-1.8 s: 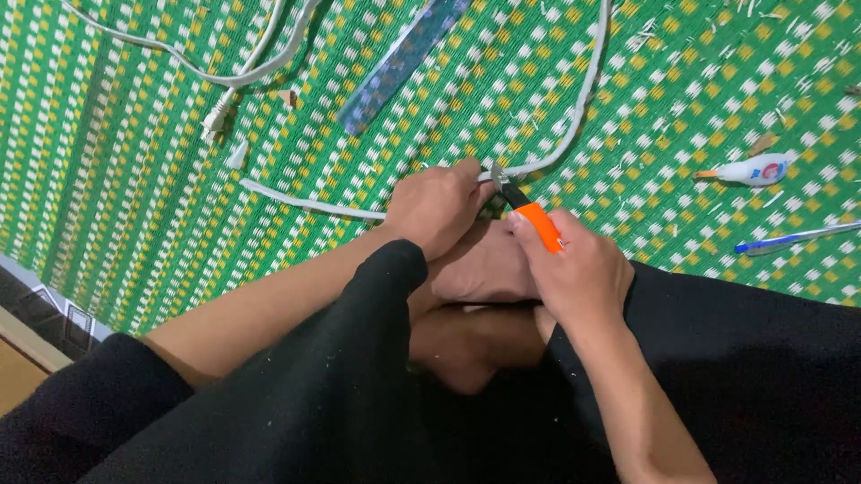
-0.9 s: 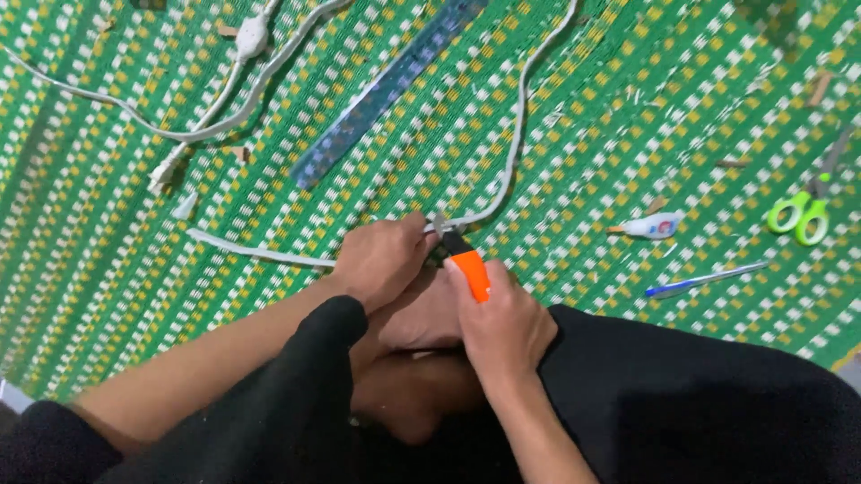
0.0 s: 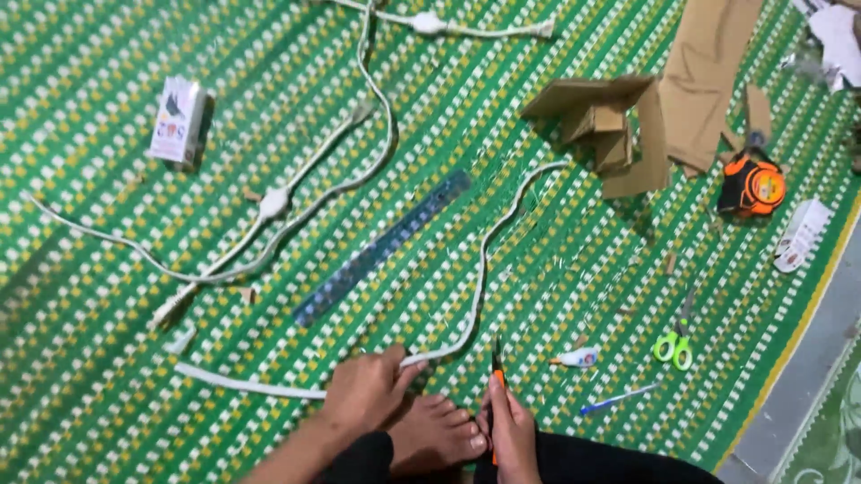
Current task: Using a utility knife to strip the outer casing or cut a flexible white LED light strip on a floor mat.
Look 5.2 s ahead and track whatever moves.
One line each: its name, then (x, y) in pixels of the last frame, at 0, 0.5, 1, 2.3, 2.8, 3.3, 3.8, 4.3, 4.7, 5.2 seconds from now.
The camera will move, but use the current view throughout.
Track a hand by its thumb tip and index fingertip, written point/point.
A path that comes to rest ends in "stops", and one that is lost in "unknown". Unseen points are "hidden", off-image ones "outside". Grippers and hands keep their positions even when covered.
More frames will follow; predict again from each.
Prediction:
orange and black utility knife: (499, 379) (515, 384) (522, 297) (567, 313) (566, 305) (553, 306) stops
short white LED light strip: (439, 354) (443, 353) (452, 331) (490, 291) (485, 288) (484, 278) (486, 284) (489, 287) (491, 287) (488, 279)
left hand: (419, 366)/(393, 375) (425, 377)/(411, 370) (429, 352)/(421, 357) (494, 307)/(506, 307) (503, 297)/(493, 304) (502, 295)/(474, 292) (504, 297)/(474, 298) (515, 305)/(475, 296) (516, 304)/(468, 302) (518, 298)/(467, 295)
right hand: (497, 384)/(483, 408) (496, 389)/(489, 393) (488, 297)/(496, 295) (567, 328)/(579, 330) (573, 311)/(592, 321) (573, 317)/(581, 320) (560, 323)/(576, 325) (559, 325)/(572, 331) stops

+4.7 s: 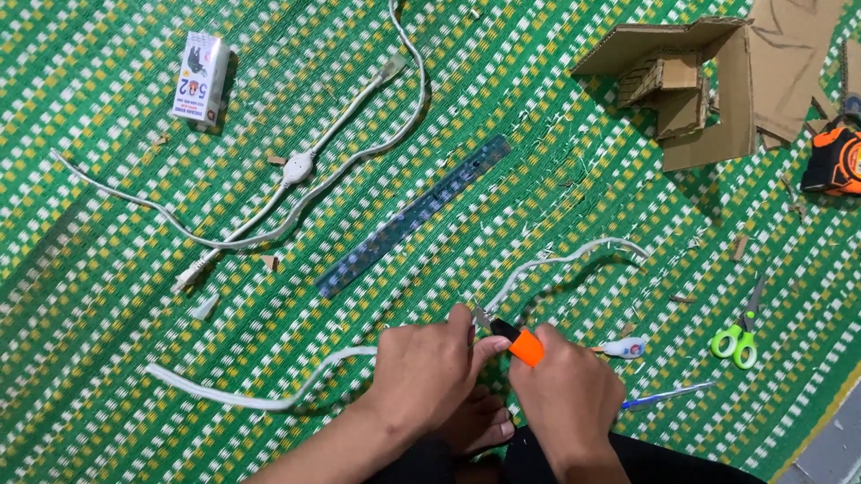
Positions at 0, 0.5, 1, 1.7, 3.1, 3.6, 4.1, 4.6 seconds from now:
orange and black utility knife: (525, 347) (528, 345) (535, 334) (554, 338) (602, 294) (538, 326) (532, 303) (514, 326)
left hand: (502, 341)/(454, 336) (507, 336)/(456, 330) (508, 326)/(461, 319) (508, 328)/(455, 330) (487, 317)/(461, 347) (463, 325)/(454, 280) (453, 351)/(474, 300) (487, 307)/(499, 327)
right hand: (532, 365)/(543, 365) (534, 359)/(544, 369) (543, 318)/(555, 357) (556, 355)/(569, 363) (602, 308)/(614, 313) (510, 316)/(542, 362) (501, 289)/(499, 303) (477, 331)/(476, 351)

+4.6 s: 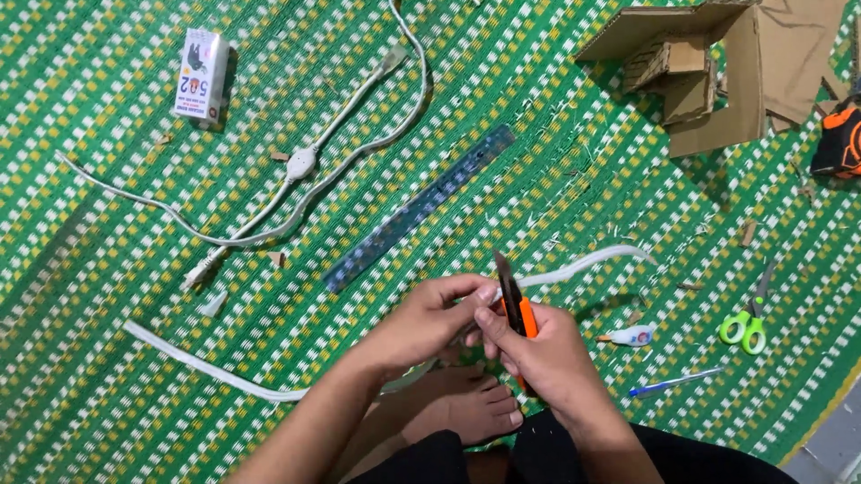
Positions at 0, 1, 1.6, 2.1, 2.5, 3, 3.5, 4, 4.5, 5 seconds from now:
orange and black utility knife: (518, 313) (535, 327) (536, 328) (545, 317) (543, 346) (524, 346) (539, 328) (544, 340) (532, 343) (539, 347)
left hand: (489, 294)/(502, 314) (470, 287)/(475, 306) (472, 289)/(479, 309) (479, 299)/(484, 329) (478, 301)/(488, 321) (475, 302)/(487, 327) (476, 307)/(483, 339) (452, 287)/(474, 274) (466, 307)/(496, 274) (479, 332)/(514, 295)
right hand: (481, 318)/(480, 339) (504, 325)/(527, 339) (515, 329)/(538, 340) (526, 309)/(546, 333) (526, 344)/(536, 348) (504, 345)/(530, 357) (518, 320)/(539, 345) (527, 335)/(528, 342) (512, 339)/(513, 351) (520, 344)/(528, 371)

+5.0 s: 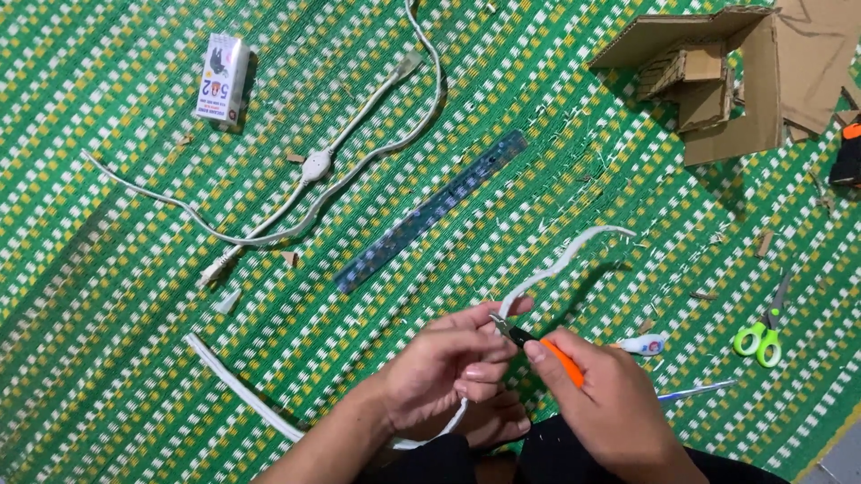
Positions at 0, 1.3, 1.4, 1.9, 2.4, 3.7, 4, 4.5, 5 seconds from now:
short white LED light strip: (491, 336) (481, 346) (481, 346) (484, 341) (469, 326) (481, 331) (482, 335) (484, 335) (481, 326)
left hand: (496, 342)/(531, 306) (510, 348)/(523, 325) (510, 349)/(520, 327) (515, 351)/(496, 350) (520, 343)/(473, 339) (518, 343)/(479, 335) (517, 361)/(481, 333) (512, 348)/(486, 340) (509, 340)/(469, 322)
right hand: (536, 355)/(544, 383) (520, 367)/(558, 355) (519, 367)/(558, 353) (528, 363)/(565, 348) (531, 375)/(569, 342) (527, 374)/(554, 353) (532, 386)/(533, 363) (527, 381)/(539, 353) (521, 371)/(543, 349)

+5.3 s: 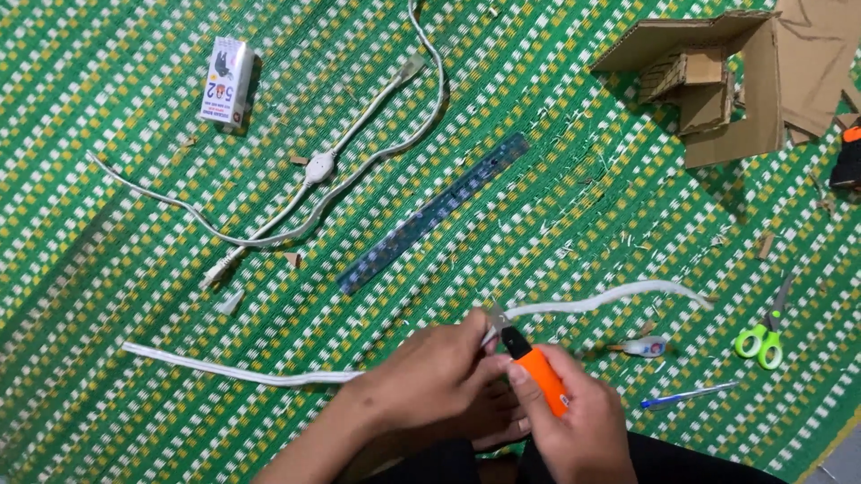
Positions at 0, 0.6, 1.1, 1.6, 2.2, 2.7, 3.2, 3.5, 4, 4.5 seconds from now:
orange and black utility knife: (537, 374) (544, 381) (522, 434) (515, 401) (514, 373) (528, 364) (532, 371) (533, 371) (542, 377) (538, 366)
short white LED light strip: (483, 337) (480, 341) (462, 398) (454, 363) (455, 331) (466, 327) (469, 337) (470, 337) (475, 337) (474, 331)
left hand: (499, 365)/(481, 349) (496, 354)/(482, 355) (480, 410)/(460, 406) (469, 378)/(455, 372) (478, 345)/(450, 344) (494, 334)/(471, 351) (491, 351)/(477, 361) (495, 348)/(472, 356) (504, 352)/(473, 344) (500, 342)/(476, 342)
right hand: (517, 380)/(519, 364) (525, 392)/(525, 383) (503, 450)/(505, 427) (499, 415)/(500, 398) (501, 380)/(520, 358) (511, 369)/(526, 351) (514, 378)/(514, 363) (518, 378)/(535, 360) (526, 384)/(534, 360) (519, 375)/(532, 356)

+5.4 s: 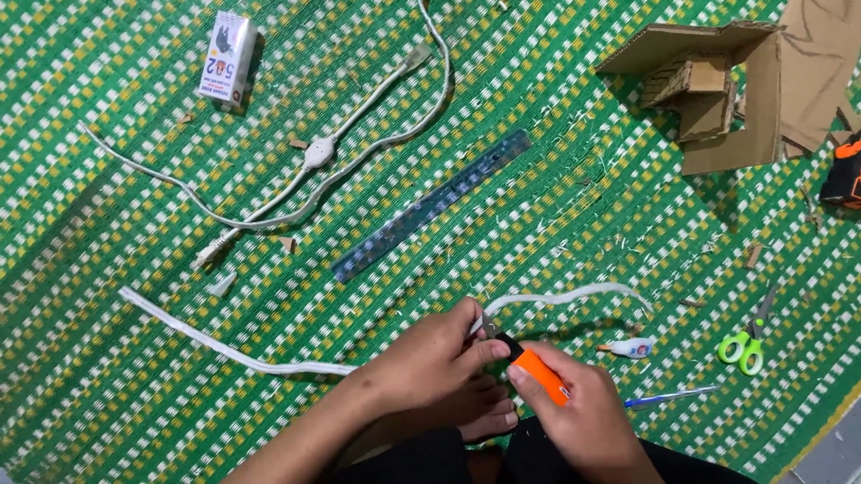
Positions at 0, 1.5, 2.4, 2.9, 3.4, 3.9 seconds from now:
orange and black utility knife: (535, 371) (533, 370) (541, 375) (530, 369) (549, 352) (634, 316)
short white LED light strip: (474, 327) (474, 329) (474, 330) (472, 331) (460, 314) (489, 325)
left hand: (500, 350)/(480, 344) (499, 351)/(477, 346) (506, 359)/(482, 349) (494, 349)/(474, 355) (494, 316)/(467, 330) (502, 330)/(479, 368)
right hand: (518, 379)/(513, 357) (520, 380)/(528, 350) (525, 384)/(522, 359) (519, 378)/(527, 358) (536, 350)/(552, 343) (609, 289)/(600, 270)

